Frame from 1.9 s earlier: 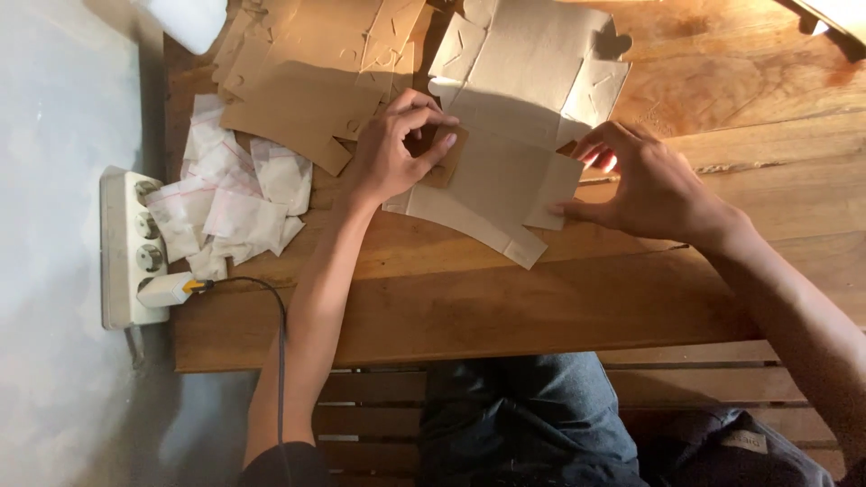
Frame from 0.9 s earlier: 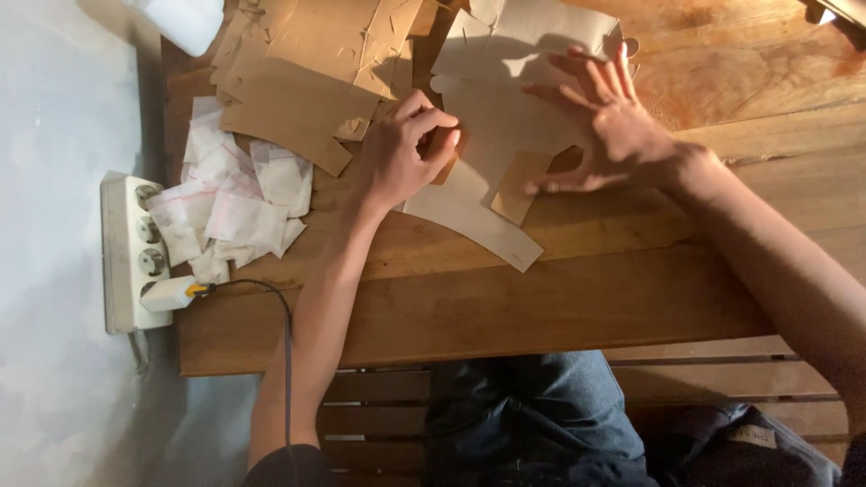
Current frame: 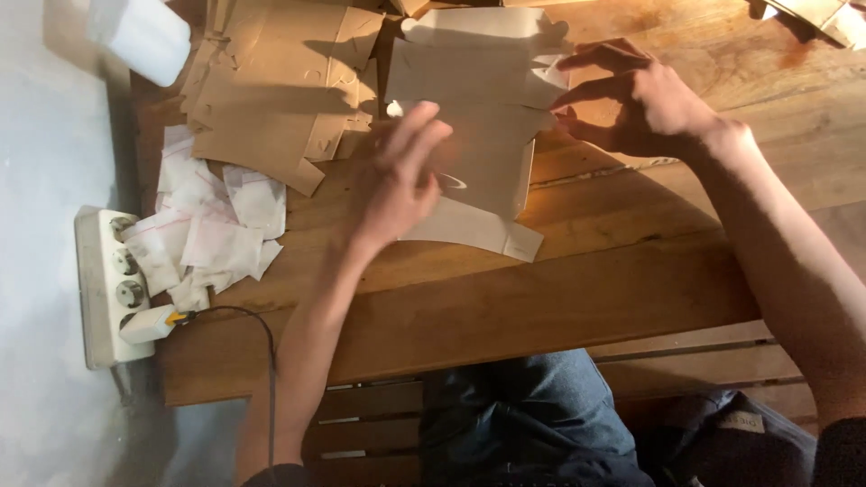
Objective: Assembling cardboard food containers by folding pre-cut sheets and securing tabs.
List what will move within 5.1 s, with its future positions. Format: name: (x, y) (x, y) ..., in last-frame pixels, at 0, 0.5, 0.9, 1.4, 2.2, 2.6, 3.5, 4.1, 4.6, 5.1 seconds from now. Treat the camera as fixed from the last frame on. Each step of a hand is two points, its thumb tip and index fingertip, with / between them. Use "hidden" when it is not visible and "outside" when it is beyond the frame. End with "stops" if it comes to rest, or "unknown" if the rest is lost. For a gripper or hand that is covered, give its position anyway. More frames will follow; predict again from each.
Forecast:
white and brown die-cut cardboard sheet: (474, 133) (481, 154) (488, 167) (486, 200) (479, 189) stops
left hand: (433, 172)/(441, 135) (506, 236)/(510, 219) (499, 229)/(511, 178) (512, 226)/(509, 178) (492, 208)/(485, 186) (496, 209)/(503, 175) (493, 209)/(498, 181) (496, 210)/(499, 178) (491, 205)/(491, 172) (489, 203)/(499, 180)
right hand: (569, 127)/(562, 111) (545, 159)/(533, 122) (533, 179)/(508, 130) (528, 150)/(508, 128) (521, 157)/(517, 100) (525, 179)/(524, 120) (511, 155)/(523, 89) (527, 186)/(535, 111) (504, 142)/(536, 71) (516, 164)/(535, 88)

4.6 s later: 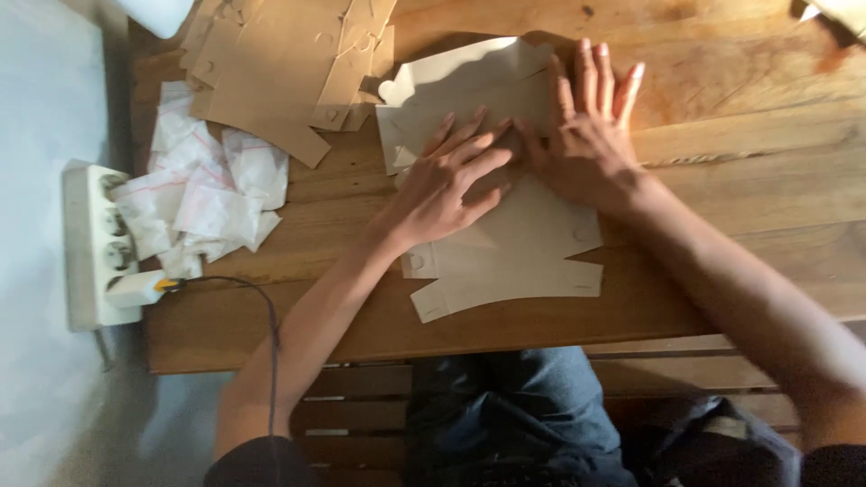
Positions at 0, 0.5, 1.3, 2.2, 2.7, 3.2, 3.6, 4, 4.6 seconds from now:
left hand: (500, 191)/(502, 156) (498, 188)/(510, 165) (500, 188)/(506, 169) (500, 189)/(512, 164) (498, 186)/(506, 166) (495, 187)/(502, 171) (556, 262)/(557, 246) outside outside
right hand: (519, 125)/(560, 52) (530, 149)/(558, 70) (526, 148)/(572, 60) (545, 177)/(566, 80) (524, 141)/(574, 50) (532, 153)/(542, 77) (538, 176)/(523, 105) (528, 155)/(521, 95) (533, 167)/(523, 98)

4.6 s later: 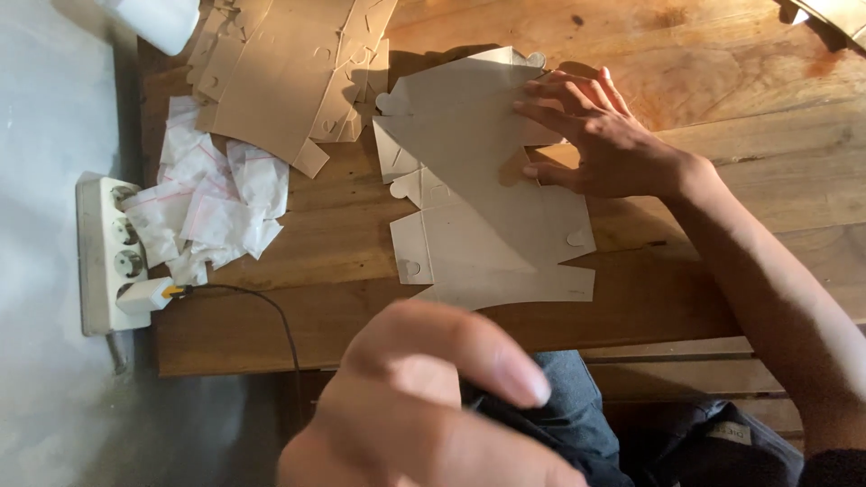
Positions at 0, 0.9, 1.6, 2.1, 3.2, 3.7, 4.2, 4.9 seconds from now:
left hand: outside (556, 315)/(542, 315) (499, 174)/(490, 96) (508, 190)/(500, 105) (501, 180)/(483, 94) stops
right hand: (528, 173)/(516, 106) (532, 160)/(513, 98) (530, 179)/(511, 107) (534, 170)/(526, 82) (525, 168)/(522, 91) (543, 210)/(524, 96) (524, 171)/(523, 92) (540, 200)/(524, 92)

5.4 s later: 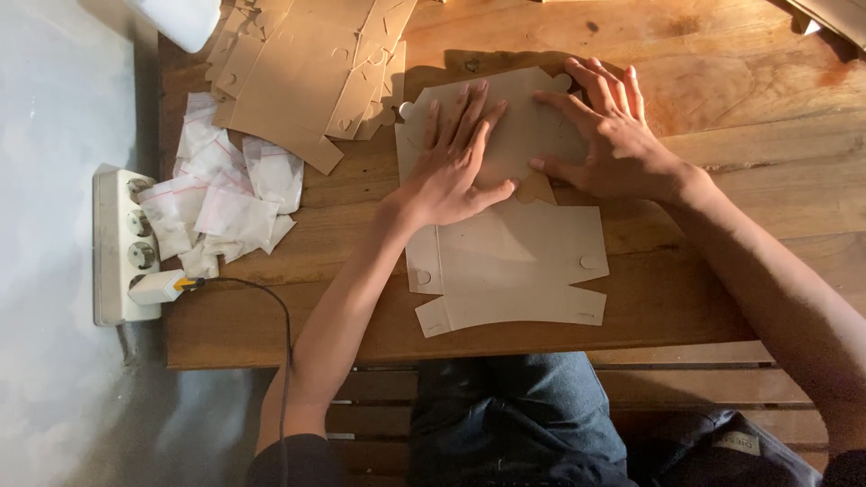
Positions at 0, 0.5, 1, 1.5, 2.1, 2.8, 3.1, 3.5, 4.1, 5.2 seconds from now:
left hand: (511, 185)/(497, 101) (511, 185)/(497, 100) (511, 185)/(498, 100) (509, 185)/(496, 102) (510, 187)/(498, 100) (510, 186)/(498, 100) (510, 187)/(495, 101) (511, 184)/(472, 103) (510, 170)/(458, 99) (496, 185)/(463, 100)
right hand: (538, 170)/(537, 94) (550, 201)/(543, 96) (544, 200)/(542, 94) (526, 161)/(545, 84) (539, 208)/(545, 87) (537, 200)/(543, 93) (532, 164)/(546, 85) (535, 160)/(545, 85) (554, 168)/(566, 87) (533, 156)/(560, 73)

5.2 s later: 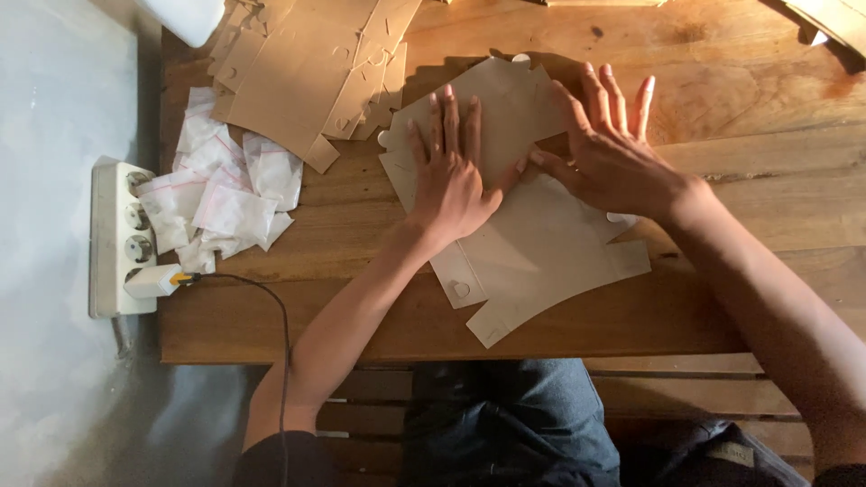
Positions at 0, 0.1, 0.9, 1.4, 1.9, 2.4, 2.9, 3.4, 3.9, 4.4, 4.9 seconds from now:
white and brown die-cut cardboard sheet: (502, 198) (500, 200) (505, 199) (521, 191) (524, 193) stops
left hand: (497, 188)/(465, 103) (508, 173)/(465, 96) (489, 185)/(485, 104) (446, 116)/(445, 116) (435, 188)/(423, 181) (466, 184)/(466, 170) (459, 203)/(458, 157) (465, 177)/(456, 144) (460, 198)/(457, 144) (458, 202)/(458, 145) (463, 168)/(454, 131)
right hand: (534, 161)/(563, 78) (540, 168)/(566, 84) (538, 162)/(550, 84) (551, 180)/(517, 122) (540, 150)/(515, 116) (501, 153)/(489, 99) (486, 178)/(485, 101) stops

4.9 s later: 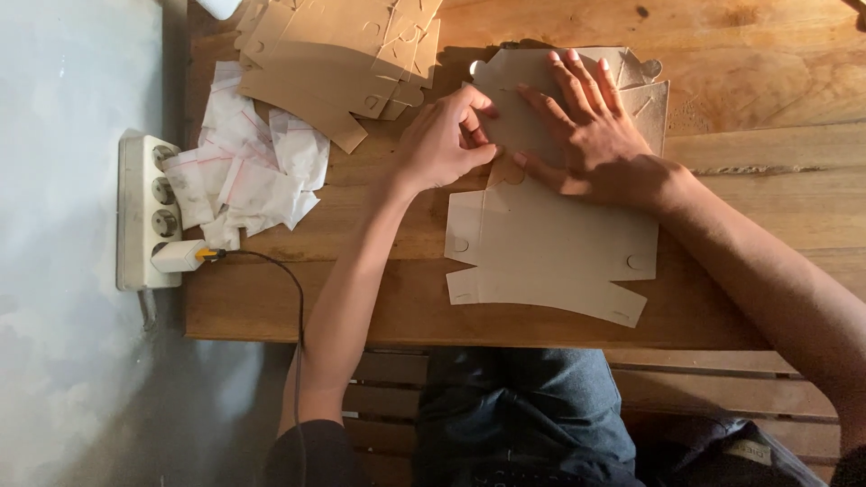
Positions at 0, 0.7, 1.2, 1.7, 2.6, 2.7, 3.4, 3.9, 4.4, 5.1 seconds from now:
left hand: (493, 149)/(485, 111) (487, 183)/(489, 115) (495, 161)/(487, 111) (494, 165)/(488, 111) (494, 172)/(489, 111) (495, 167)/(487, 110) (492, 176)/(487, 111) (496, 172)/(488, 109) (498, 152)/(487, 108) (490, 181)/(488, 113)

